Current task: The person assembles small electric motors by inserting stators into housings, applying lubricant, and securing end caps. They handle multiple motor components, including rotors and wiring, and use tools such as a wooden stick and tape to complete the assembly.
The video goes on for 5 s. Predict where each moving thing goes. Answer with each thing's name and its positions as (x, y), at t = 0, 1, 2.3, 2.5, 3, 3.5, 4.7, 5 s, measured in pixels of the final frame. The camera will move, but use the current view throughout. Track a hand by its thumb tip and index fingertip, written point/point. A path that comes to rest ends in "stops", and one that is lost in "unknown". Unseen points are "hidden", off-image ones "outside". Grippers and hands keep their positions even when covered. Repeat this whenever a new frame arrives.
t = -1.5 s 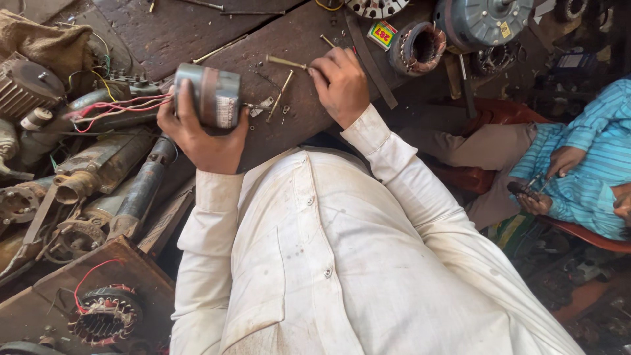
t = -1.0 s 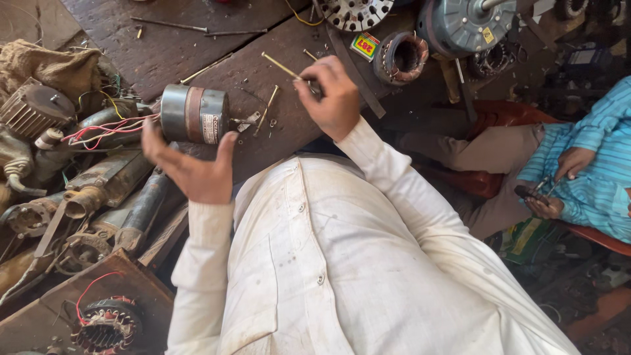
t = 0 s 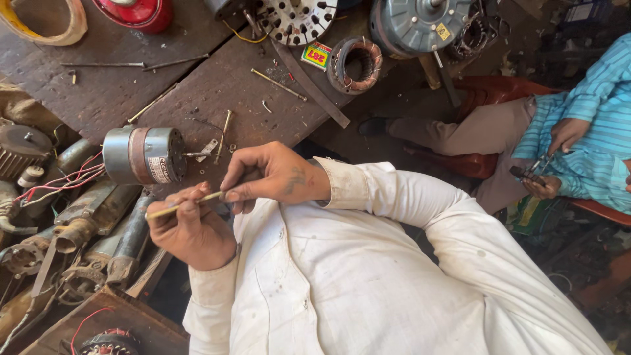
motor housing with stator and wires: (126, 155) (126, 155) (124, 164) (128, 160) (80, 161) (52, 155) (94, 152) (91, 154)
motor end cap with rotor: (165, 156) (165, 156) (157, 161) (160, 156) (114, 159) (90, 156) (130, 145) (125, 143)
long brass bolt: (188, 204) (186, 184) (228, 129) (218, 131) (184, 136) (173, 135) (184, 126) hidden
left hand: (182, 200)/(176, 198) (172, 177)/(163, 188) (188, 179)/(133, 151) (192, 185)/(148, 137) (159, 182)/(124, 139) (138, 179)/(103, 133) (161, 171)/(110, 110) (174, 171)/(107, 113)
right hand: (234, 194)/(227, 188) (253, 156)/(250, 150) (255, 113)/(253, 114) (244, 116)/(242, 115) (210, 124)/(208, 119) (203, 131)/(201, 126) (185, 116)/(192, 133) (201, 108)/(201, 128)

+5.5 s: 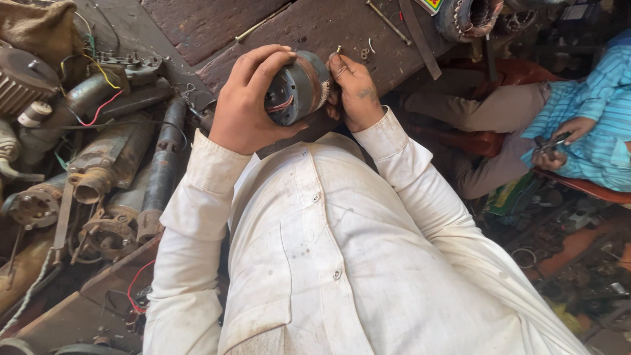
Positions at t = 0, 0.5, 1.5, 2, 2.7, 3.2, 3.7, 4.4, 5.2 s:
motor housing with stator and wires: (291, 91) (275, 87) (276, 152) (400, 215) (448, 239) (432, 218) (413, 248) (358, 203) (273, 210)
motor end cap with rotor: (319, 79) (263, 69) (346, 162) (587, 297) outside outside outside (595, 158) (359, 109)
long brass bolt: hidden hidden (339, 125) (485, 192) (621, 216) (561, 194) (539, 117) (454, 94) hidden
left hand: (301, 124)/(291, 56) (289, 121)/(264, 52) (299, 203)/(271, 99) (424, 250)/(385, 169) (464, 282)/(432, 205) (440, 268)/(412, 171) (390, 302)/(389, 191) (353, 258)/(326, 162) (271, 260)/(244, 184)
right hand: (338, 54)/(325, 77) (327, 59)/(320, 74) (335, 222)/(347, 82) (442, 254)/(489, 153) (538, 273)/(612, 146) (604, 259)/(584, 106) outside/(550, 62) (556, 101)/(489, 56) (335, 111)/(323, 38)

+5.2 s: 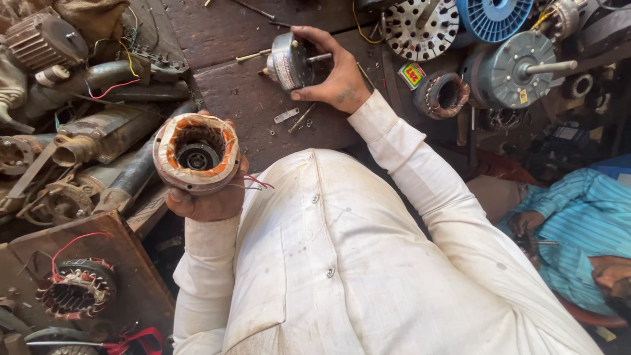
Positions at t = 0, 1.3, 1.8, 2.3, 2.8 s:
motor housing with stator and wires: (197, 153) (185, 125) (192, 125) (198, 149) (248, 187)
motor end cap with rotor: (290, 62) (267, 31) (267, 31) (273, 61) hidden
long brass bolt: hidden (352, 37) (323, 68) (329, 86) (344, 127)
left hand: (172, 194)/(180, 123) (156, 160)/(161, 95) (160, 161)/(170, 91) (170, 191)/(173, 113) (210, 226)/(237, 133)
right hand: (295, 101)/(297, 31) (378, 55)/(382, 50) (332, 84)/(337, 75) (304, 50)/(303, 50) (410, 235)/(416, 190)

